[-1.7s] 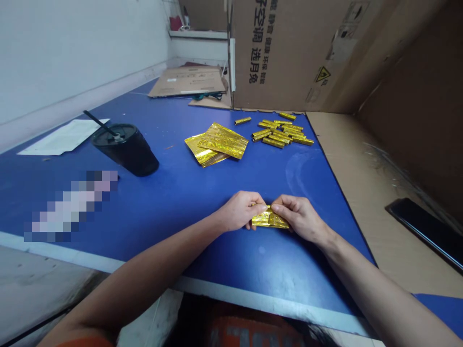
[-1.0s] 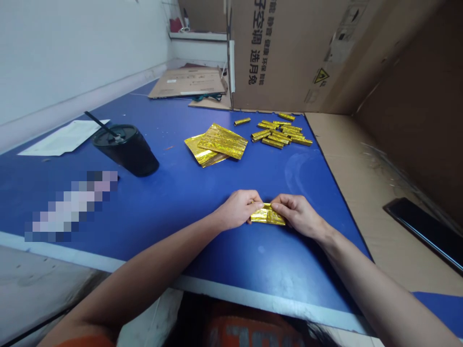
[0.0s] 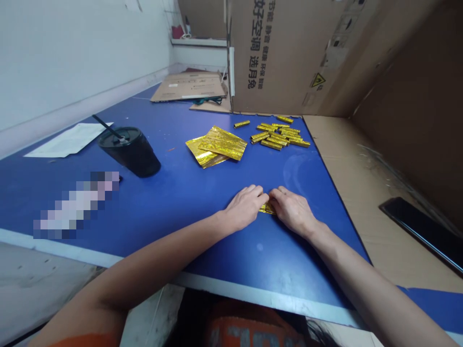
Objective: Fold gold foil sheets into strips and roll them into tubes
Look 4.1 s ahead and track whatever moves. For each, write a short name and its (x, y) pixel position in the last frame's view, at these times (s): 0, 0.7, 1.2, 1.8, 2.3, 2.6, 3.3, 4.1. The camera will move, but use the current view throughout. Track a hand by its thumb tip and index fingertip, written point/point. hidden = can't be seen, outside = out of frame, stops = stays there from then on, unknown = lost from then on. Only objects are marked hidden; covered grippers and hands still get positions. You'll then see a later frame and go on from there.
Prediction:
left hand: (257, 202)/(262, 205) (261, 206)/(265, 207) (263, 213)/(265, 209) (258, 203)/(263, 207) (259, 201)/(267, 204) stops
right hand: (273, 199)/(270, 202) (277, 214)/(270, 207) (277, 209)/(271, 212) (278, 204)/(274, 206) stops

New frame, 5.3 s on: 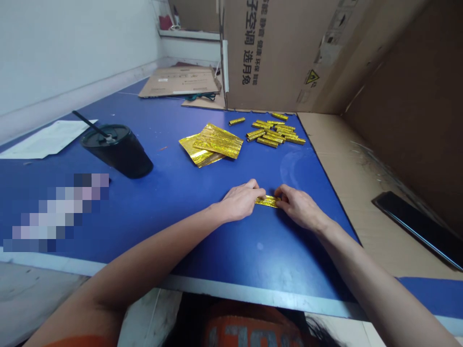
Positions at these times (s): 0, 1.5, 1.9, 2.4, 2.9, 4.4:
left hand: (253, 200)/(264, 200) (259, 208)/(266, 205) (268, 232)/(264, 203) (268, 239)/(264, 203) (268, 242)/(264, 204) (272, 249)/(269, 210)
right hand: (280, 202)/(274, 197) (276, 194)/(271, 192) (277, 194)/(273, 190) (262, 231)/(263, 200) (262, 229)/(267, 201) (271, 216)/(268, 193)

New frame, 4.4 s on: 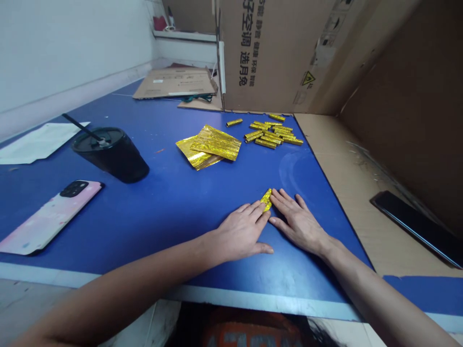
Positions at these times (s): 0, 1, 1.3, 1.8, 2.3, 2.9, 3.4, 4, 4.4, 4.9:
left hand: (274, 252)/(270, 212) (274, 255)/(269, 212) (274, 257)/(270, 212) (274, 256)/(271, 214) (274, 257)/(270, 214) (256, 240)/(262, 210) (264, 248)/(262, 206) (263, 248)/(261, 206) (261, 223)/(262, 208) (263, 206)/(258, 202)
right hand: (272, 219)/(268, 196) (276, 220)/(271, 197) (274, 222)/(269, 201) (272, 220)/(270, 200) (276, 213)/(274, 190) (270, 229)/(271, 200) unknown

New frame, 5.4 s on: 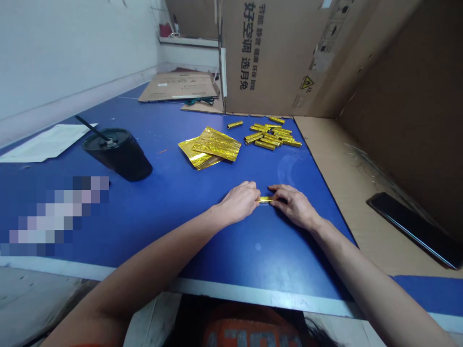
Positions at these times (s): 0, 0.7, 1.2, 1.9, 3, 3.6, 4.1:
gold foil sheet: (264, 200) (265, 200) (264, 199) (264, 198) (255, 189) (257, 194) (258, 197)
left hand: (258, 201)/(257, 203) (264, 203)/(261, 200) (258, 202)/(256, 204) (258, 200)/(260, 199) (270, 196)/(265, 194) (266, 189)/(260, 192) (265, 189)/(260, 194)
right hand: (272, 201)/(272, 204) (273, 199)/(271, 203) (274, 201)/(272, 203) (273, 198)/(271, 201) (266, 199)/(265, 209) (263, 206)/(263, 218) (262, 209)/(269, 223)

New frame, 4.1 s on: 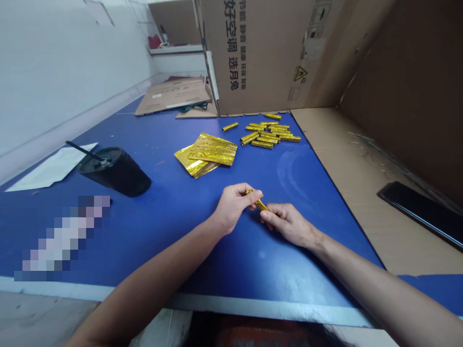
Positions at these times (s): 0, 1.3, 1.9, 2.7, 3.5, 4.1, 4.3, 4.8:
gold foil sheet: (258, 202) (262, 212) (255, 201) (258, 193) (258, 195) (267, 209) (265, 209) (261, 207)
left hand: (263, 193)/(259, 198) (268, 203)/(259, 211) (251, 181)/(244, 192) (263, 194)/(259, 193) (242, 175)/(239, 185) (257, 198)/(261, 197) (265, 205)/(270, 203) (260, 195)/(254, 211)
right hand: (262, 214)/(271, 228) (258, 215)/(268, 232) (261, 211)/(267, 225) (266, 204)/(271, 219) (267, 206)/(274, 221) (272, 199)/(275, 213) (264, 213)/(272, 226) (264, 210)/(273, 224)

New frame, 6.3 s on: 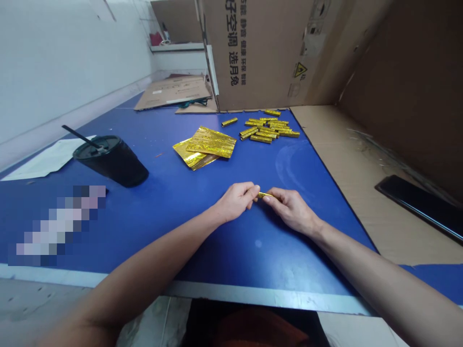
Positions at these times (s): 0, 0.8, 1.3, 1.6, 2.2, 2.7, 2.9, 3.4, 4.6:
left hand: (260, 187)/(255, 202) (261, 198)/(260, 204) (258, 190)/(257, 197) (254, 180)/(255, 192) (256, 191)/(256, 193) (263, 192)/(260, 199) (263, 191)/(260, 199) (260, 187)/(255, 194) (260, 195)/(260, 200)
right hand: (264, 197)/(270, 209) (262, 200)/(265, 207) (264, 195)/(270, 205) (269, 192)/(268, 198) (264, 192)/(265, 199) (261, 199)/(270, 209) (264, 197)/(272, 208) (265, 197)/(274, 207) (264, 200)/(273, 212)

